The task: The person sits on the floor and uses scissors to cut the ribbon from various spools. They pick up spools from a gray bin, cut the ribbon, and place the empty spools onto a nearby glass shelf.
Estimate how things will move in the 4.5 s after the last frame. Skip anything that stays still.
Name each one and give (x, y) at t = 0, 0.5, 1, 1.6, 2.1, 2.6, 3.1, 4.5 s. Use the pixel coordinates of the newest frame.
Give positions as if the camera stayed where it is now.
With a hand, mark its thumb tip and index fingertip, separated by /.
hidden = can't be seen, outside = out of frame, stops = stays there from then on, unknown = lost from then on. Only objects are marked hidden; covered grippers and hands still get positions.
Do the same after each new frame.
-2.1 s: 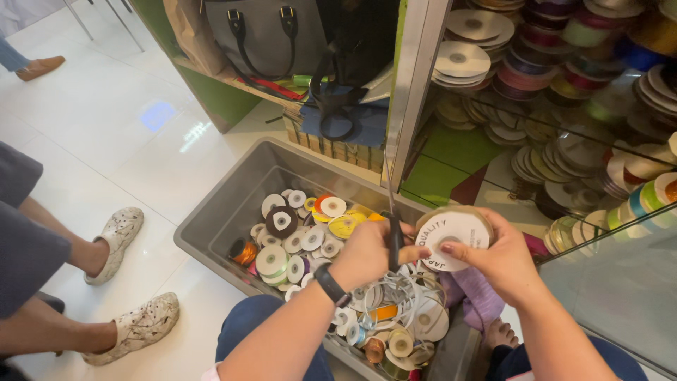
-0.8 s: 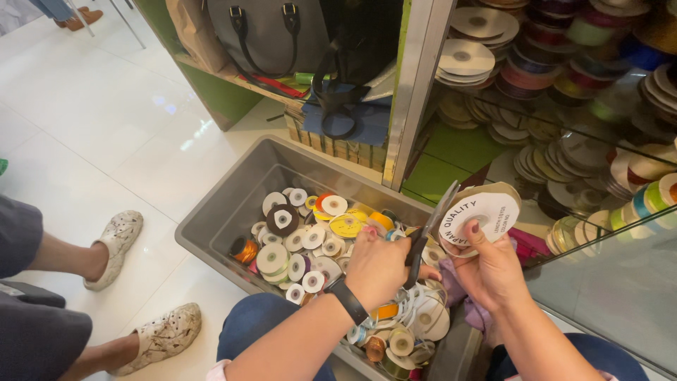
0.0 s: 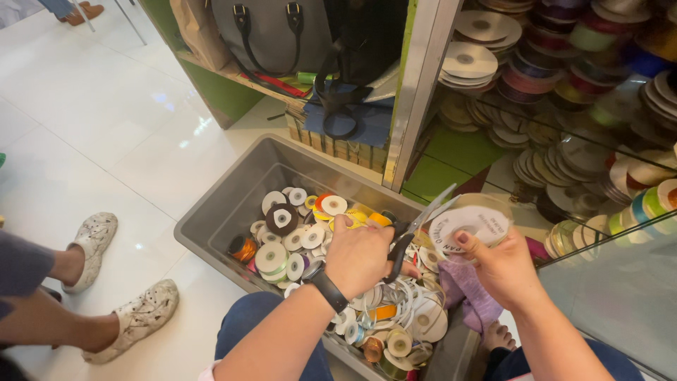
black-handled scissors: (410, 233) (408, 232) (406, 235) (408, 244) (411, 247) (413, 234) (410, 235) (394, 219)
white Japan Quality ribbon spool: (469, 231) (465, 234) (460, 245) (455, 258) (454, 259) (463, 233) (466, 236) (454, 236)
left hand: (424, 273)/(388, 255) (416, 269)/(382, 255) (399, 266)/(376, 248) (406, 284)/(374, 253) (385, 260)/(374, 261) (428, 274)/(391, 254) (412, 273)/(383, 258) (374, 245)/(375, 239)
right hand: (455, 230)/(465, 218) (448, 232)/(458, 217) (443, 254)/(451, 236) (451, 267)/(447, 258) (453, 269)/(452, 267) (449, 237)/(461, 223) (453, 245)/(463, 228) (461, 252)/(447, 231)

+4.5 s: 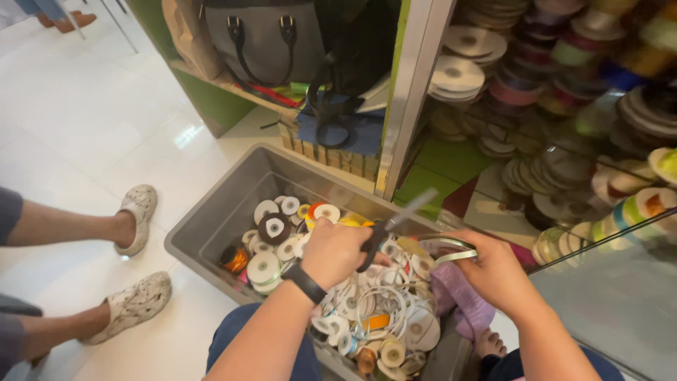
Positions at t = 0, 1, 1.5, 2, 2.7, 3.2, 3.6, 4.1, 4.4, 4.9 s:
black-handled scissors: (385, 229) (354, 226) (416, 269) (378, 223) (376, 224) (379, 228) (379, 234) (403, 263) (382, 240) (369, 230)
white Japan Quality ribbon spool: (444, 246) (421, 240) (430, 264) (474, 223) (445, 232) (447, 235) (449, 245) (480, 239) (454, 235) (429, 258)
left hand: (366, 255)/(367, 249) (411, 245)/(410, 231) (388, 264)/(425, 255) (426, 253)/(412, 248) (423, 252)/(423, 243) (431, 263)/(423, 253) (427, 268)/(407, 240) (450, 285)/(434, 281) (436, 261)/(426, 246) (413, 240)/(407, 230)
right hand: (451, 261)/(437, 240) (458, 257)/(442, 227) (417, 280)/(422, 212) (530, 211)/(478, 202) (462, 243)/(458, 207) (430, 250)/(451, 209) (457, 218)/(449, 210) (500, 213)/(481, 211) (459, 213)/(458, 209) (432, 228)/(417, 224)

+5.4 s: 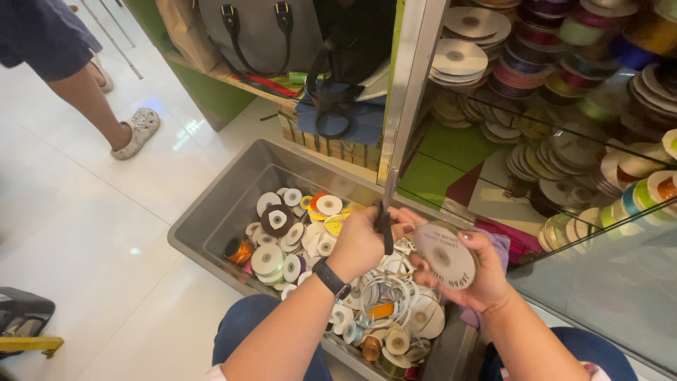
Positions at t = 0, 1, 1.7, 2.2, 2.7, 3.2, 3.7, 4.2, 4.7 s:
black-handled scissors: (386, 212) (378, 207) (378, 213) (385, 233) (369, 222) (394, 211) (424, 242) (423, 242) (419, 237)
white Japan Quality ribbon spool: (444, 255) (454, 210) (458, 213) (460, 221) (447, 216) (497, 202) (471, 217) stops
left hand: (420, 225)/(413, 221) (409, 225)/(408, 222) (422, 228)/(414, 225) (417, 224)/(417, 230) (412, 223)/(409, 216) (412, 246)/(386, 232) (438, 283)/(403, 258) (441, 280)/(403, 267) (440, 277)/(407, 261)
right hand: (462, 240)/(410, 212) (451, 218)/(436, 214) (460, 213)/(420, 204) (443, 225)/(441, 221) (439, 220)/(433, 206) (491, 201)/(485, 196) (456, 220)/(461, 210) (457, 219)/(460, 207) (449, 222)/(457, 207)

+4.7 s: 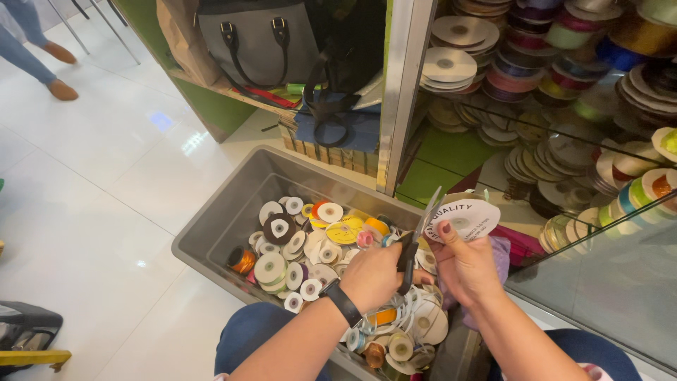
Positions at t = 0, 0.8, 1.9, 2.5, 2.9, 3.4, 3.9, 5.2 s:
black-handled scissors: (415, 241) (347, 194) (360, 209) (438, 268) (425, 275) (407, 260) (370, 287) (381, 282)
white Japan Quality ribbon spool: (461, 220) (484, 149) (446, 57) stops
left hand: (435, 280)/(403, 265) (383, 210)/(383, 201) (396, 222)/(382, 210) (431, 293)/(428, 263) (415, 302)/(415, 284) (407, 293)/(404, 285) (348, 291)/(344, 282) (357, 292)/(356, 285)
right hand: (443, 225)/(451, 210) (486, 160)/(520, 133) (494, 225)/(515, 178) (422, 311)/(432, 236) (408, 307)/(408, 248) (407, 306)/(402, 280) unknown

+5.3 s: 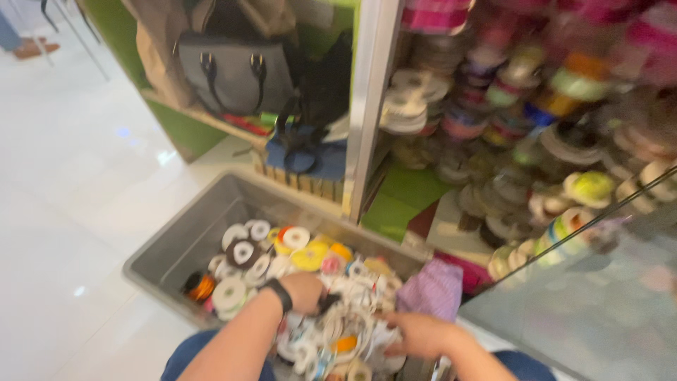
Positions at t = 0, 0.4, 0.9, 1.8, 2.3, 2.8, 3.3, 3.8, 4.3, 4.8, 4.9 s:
black-handled scissors: (330, 300) (318, 222) (317, 231) (326, 298) (330, 297) (362, 280) (321, 241) (338, 243) (318, 231) (325, 235) (326, 234)
plain white spool of yellow ribbon: hidden hidden hidden (387, 344) (375, 342) (374, 326) (380, 258) (380, 259) (437, 229) (482, 136) (474, 130)
left hand: (316, 308)/(316, 303) (310, 255)/(302, 237) (306, 255)/(303, 242) (311, 315)/(309, 298) (319, 331)/(310, 303) (361, 319)/(344, 301) (353, 255)/(349, 252) (364, 268)/(354, 256) (349, 254)/(340, 238) (353, 259)/(345, 243) (353, 259)/(345, 244)
right hand: (386, 355)/(375, 313) (386, 341)/(392, 326) (388, 333)/(386, 331) (407, 340)/(378, 323) (402, 347)/(374, 334) (397, 328)/(377, 311) (401, 275)/(396, 265) (388, 269)/(389, 250) (447, 251)/(462, 232) (492, 168)/(485, 142) (461, 157)/(464, 129)

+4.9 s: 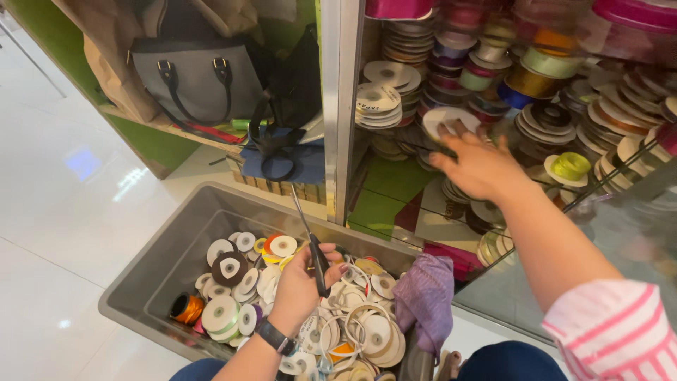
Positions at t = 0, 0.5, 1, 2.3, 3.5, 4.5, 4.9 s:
black-handled scissors: (313, 243) (312, 244) (259, 221) (285, 230) (358, 275) (378, 285) (372, 282)
plain white spool of yellow ribbon: (451, 125) (440, 88) hidden hidden (440, 94) stops
yellow-faced ribbon spool: (296, 264) (296, 264) (296, 264) (312, 273) (392, 249) (424, 249) (417, 241)
left hand: (343, 266)/(333, 251) (345, 265)/(335, 251) (290, 239)/(270, 217) (282, 268)/(271, 245) (381, 292)/(365, 274) (401, 339)/(369, 297) (394, 336)/(363, 299)
right hand: (440, 150)/(440, 122) (445, 103)/(429, 89) (400, 200)/(385, 211) (314, 272)/(312, 268) (402, 250)/(391, 234) (423, 255)/(440, 233) (426, 246)/(430, 226)

